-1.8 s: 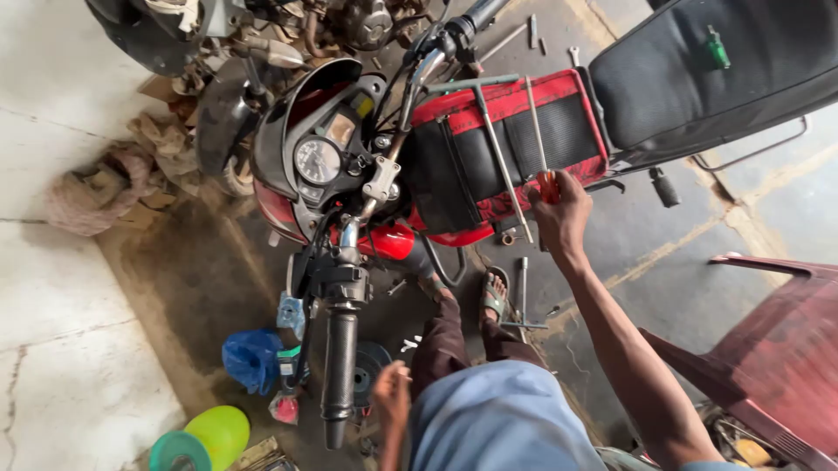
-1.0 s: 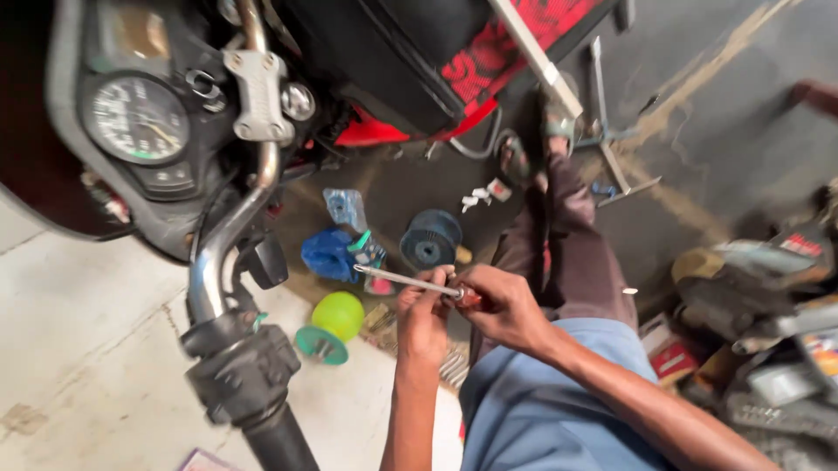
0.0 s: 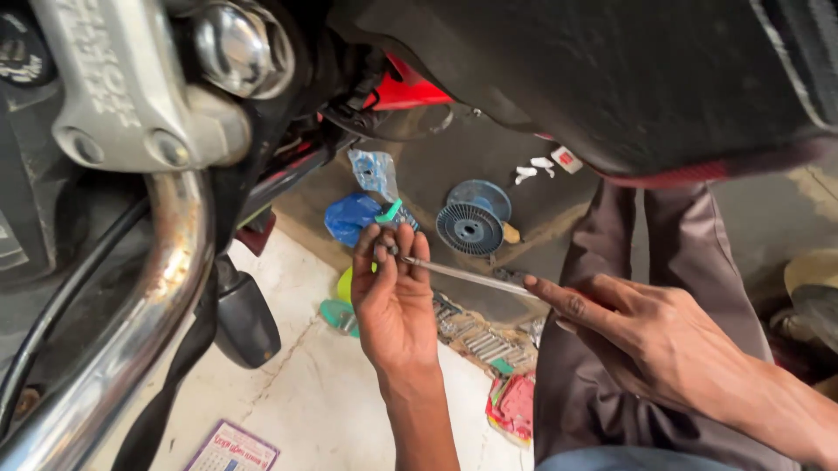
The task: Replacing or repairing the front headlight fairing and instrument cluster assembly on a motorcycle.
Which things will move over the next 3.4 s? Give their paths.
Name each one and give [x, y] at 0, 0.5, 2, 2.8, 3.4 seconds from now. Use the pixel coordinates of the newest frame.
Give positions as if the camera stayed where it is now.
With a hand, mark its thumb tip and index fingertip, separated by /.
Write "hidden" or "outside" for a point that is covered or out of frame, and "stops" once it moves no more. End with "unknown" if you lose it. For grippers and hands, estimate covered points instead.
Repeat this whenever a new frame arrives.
long screwdriver with red-orange handle: [504, 287] [509, 296] [473, 287] [460, 309] [469, 329]
small metal screw: [392, 250] [380, 253] [327, 291] [312, 318] [320, 354]
left hand: [385, 255]/[373, 230] [375, 257]/[366, 240] [216, 255]/[230, 203] [214, 258]/[192, 236] [170, 272]/[167, 225]
right hand: [574, 333]/[522, 269] [549, 332]/[518, 283] [551, 317]/[489, 264] [530, 338]/[476, 289] [540, 344]/[490, 314]

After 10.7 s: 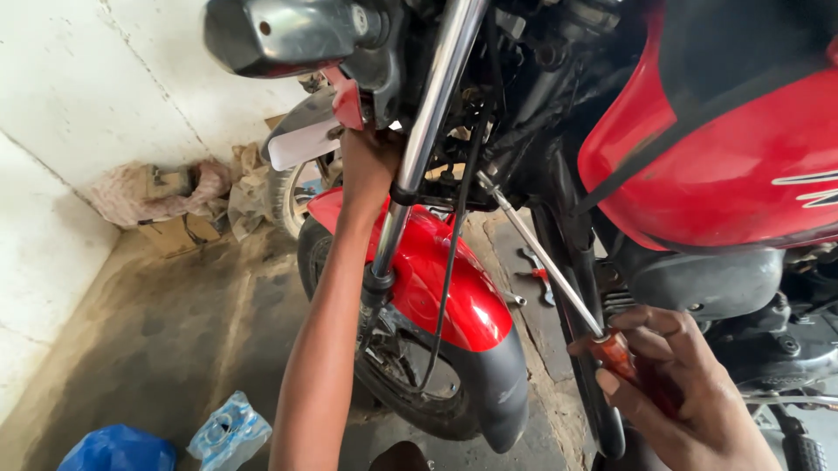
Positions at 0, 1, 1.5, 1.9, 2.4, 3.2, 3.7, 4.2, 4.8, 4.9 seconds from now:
long screwdriver with red-orange handle: [581, 311] [524, 287] [508, 287] [507, 291] [503, 239] [505, 221] [528, 139] [531, 123] [533, 111] [534, 111]
small metal screw: [481, 177] [423, 167] [395, 175] [390, 181] [382, 141] [405, 135] [466, 114] hidden hidden hidden
left hand: [390, 136]/[395, 114] [360, 152]/[314, 115] [354, 154]/[310, 119] [356, 150]/[320, 123] [358, 150]/[321, 121] [364, 151]/[333, 122] [375, 148]/[340, 118] [399, 144]/[369, 111] [397, 137]/[362, 106] [399, 136]/[362, 105]
right hand: [607, 381]/[621, 329] [558, 349]/[578, 304] [544, 350]/[561, 303] [546, 346]/[558, 301] [549, 303]/[553, 241] [537, 272]/[548, 234] [710, 236]/[697, 145] unknown

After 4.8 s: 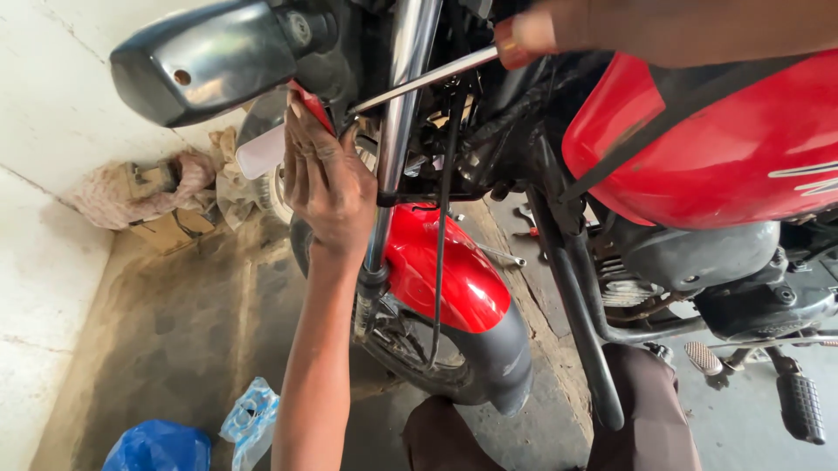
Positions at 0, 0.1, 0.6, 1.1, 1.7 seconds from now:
long screwdriver with red-orange handle: [478, 58] [478, 57] [487, 32] [487, 36] [487, 41]
right hand: [542, 59]/[516, 35] [565, 74]/[526, 45] [568, 45]/[532, 31] unknown

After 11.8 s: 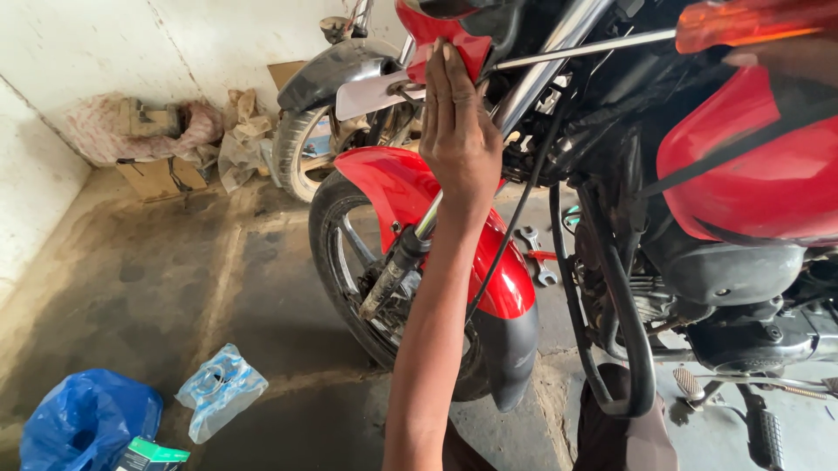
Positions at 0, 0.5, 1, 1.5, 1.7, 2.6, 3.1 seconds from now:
long screwdriver with red-orange handle: hidden hidden [636, 48] [634, 40] [619, 53] [622, 61] [635, 57]
left hand: [471, 89]/[448, 48] [474, 91]/[451, 50] [488, 94]/[458, 58] [488, 106]/[453, 67] [466, 122]/[440, 100] [472, 102]/[449, 90] [486, 103]/[466, 86]

